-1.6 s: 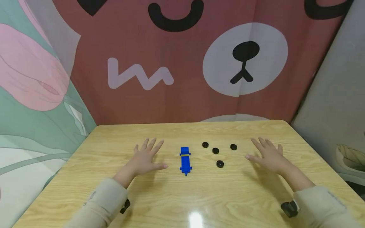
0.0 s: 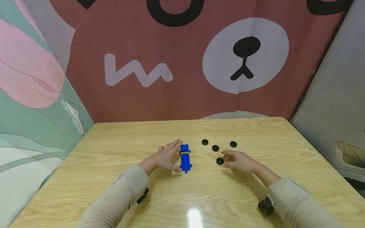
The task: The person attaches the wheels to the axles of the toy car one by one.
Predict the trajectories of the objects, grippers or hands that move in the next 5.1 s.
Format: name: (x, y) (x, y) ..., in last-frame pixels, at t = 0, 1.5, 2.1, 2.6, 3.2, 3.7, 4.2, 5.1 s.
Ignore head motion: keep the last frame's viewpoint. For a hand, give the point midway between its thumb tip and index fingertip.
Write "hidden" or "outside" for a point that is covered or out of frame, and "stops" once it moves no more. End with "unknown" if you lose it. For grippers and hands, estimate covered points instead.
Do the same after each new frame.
blue toy car body: (185, 158) (186, 158) (186, 158) (187, 159) (187, 146) (186, 141) (187, 139) (190, 140)
black toy wheel: (220, 161) (220, 161) (221, 160) (220, 156) (216, 147) (212, 145) (206, 145) (205, 146)
left hand: (184, 155) (188, 157) (188, 157) (189, 157) (186, 144) (185, 140) (185, 138) (188, 139)
right hand: (223, 158) (220, 163) (220, 160) (219, 157) (215, 149) (212, 146) (206, 146) (206, 147)

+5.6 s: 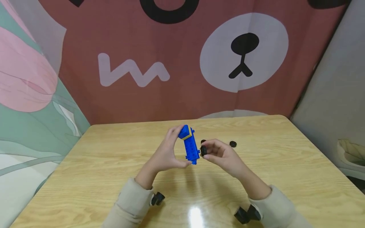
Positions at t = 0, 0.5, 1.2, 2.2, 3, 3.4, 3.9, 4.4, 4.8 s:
blue toy car body: (190, 145) (192, 147) (192, 149) (193, 155) (192, 155) (191, 154) (190, 153) (189, 152) (188, 151)
black toy wheel: (204, 151) (203, 153) (203, 155) (203, 162) (202, 162) (200, 161) (200, 160) (198, 160) (197, 158)
left hand: (190, 143) (191, 146) (192, 147) (195, 153) (195, 154) (194, 152) (192, 153) stops
right hand: (205, 151) (203, 154) (202, 156) (203, 162) (201, 164) (200, 163) (200, 161) (204, 158) (213, 153)

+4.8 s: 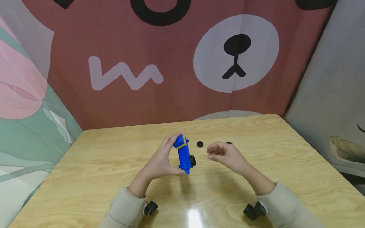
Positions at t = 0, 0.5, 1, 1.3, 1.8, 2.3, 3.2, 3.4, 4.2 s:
blue toy car body: (184, 154) (184, 153) (184, 151) (183, 152) (182, 152) (180, 150) (178, 148) stops
black toy wheel: (193, 161) (193, 159) (192, 157) (192, 159) (190, 158) (188, 156) (187, 154) stops
black toy wheel: (229, 144) (229, 144) (229, 144) (229, 144) (229, 144) (228, 144) (227, 145) (226, 144) (218, 137)
left hand: (186, 154) (186, 151) (186, 150) (184, 151) (183, 151) (181, 149) (179, 148) stops
right hand: (209, 155) (220, 147) (230, 142) (231, 141) (231, 141) (230, 141) (228, 146) (228, 145) (218, 138)

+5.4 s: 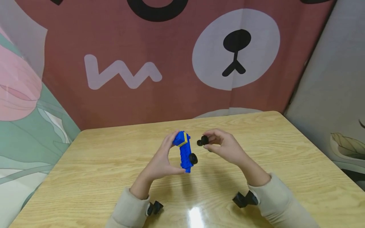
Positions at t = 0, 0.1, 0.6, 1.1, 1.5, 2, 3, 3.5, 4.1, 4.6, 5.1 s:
blue toy car body: (185, 152) (185, 154) (188, 157) (194, 160) (194, 162) (195, 165) (195, 168) (198, 166) (198, 166) (195, 166) (191, 164)
black toy wheel: (193, 159) (194, 161) (196, 164) (203, 168) (203, 169) (204, 172) (203, 177) (207, 175) (206, 174) (203, 174) (199, 171)
black toy wheel: (205, 140) (204, 140) (202, 141) (205, 145) (202, 147) (203, 150) (202, 154) (205, 150) (204, 152) (201, 152) (197, 151)
left hand: (185, 150) (185, 152) (188, 156) (195, 159) (195, 160) (197, 163) (196, 166) (200, 163) (200, 164) (197, 165) (192, 162)
right hand: (205, 141) (205, 141) (204, 141) (206, 145) (204, 148) (204, 151) (203, 154) (205, 152) (204, 153) (207, 153) (212, 154)

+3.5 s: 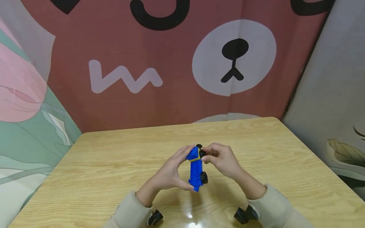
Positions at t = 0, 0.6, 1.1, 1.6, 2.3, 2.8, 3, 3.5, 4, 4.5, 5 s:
blue toy car body: (196, 168) (196, 169) (192, 169) (189, 167) (181, 166) (178, 168) (176, 167) (174, 164) (174, 163) stops
black toy wheel: (204, 177) (204, 177) (201, 177) (197, 174) (189, 169) (185, 170) (183, 169) (181, 166) (180, 164) (178, 160) (177, 159)
black toy wheel: (202, 154) (202, 155) (199, 156) (194, 154) (187, 155) (184, 157) (181, 156) (179, 152) (177, 151) (175, 150) (173, 150)
left hand: (197, 166) (197, 167) (194, 167) (190, 165) (184, 164) (181, 169) (179, 169) (178, 165) (177, 165) (175, 164) (173, 164)
right hand: (203, 155) (202, 156) (205, 157) (210, 157) (216, 153) (214, 153) (212, 152) (209, 155) (209, 158) (208, 155) (211, 148)

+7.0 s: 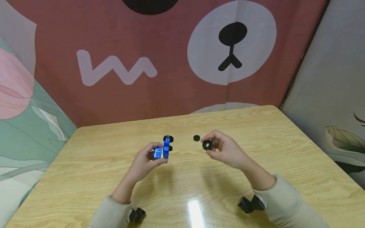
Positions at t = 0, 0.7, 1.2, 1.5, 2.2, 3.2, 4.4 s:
blue toy car body: (164, 151) (169, 150) (176, 151) (177, 151) (179, 151) stops
black toy wheel: (168, 139) (174, 137) (180, 137) (181, 136) (183, 138) (185, 140) (185, 140)
black toy wheel: (208, 145) (205, 146) (203, 145) (201, 146) (196, 147) (195, 147) (194, 152)
left hand: (166, 153) (170, 155) (175, 157) (177, 156) (179, 157) (181, 161) (179, 162)
right hand: (206, 147) (202, 147) (203, 147) (200, 147) (196, 148) (194, 149) (195, 151)

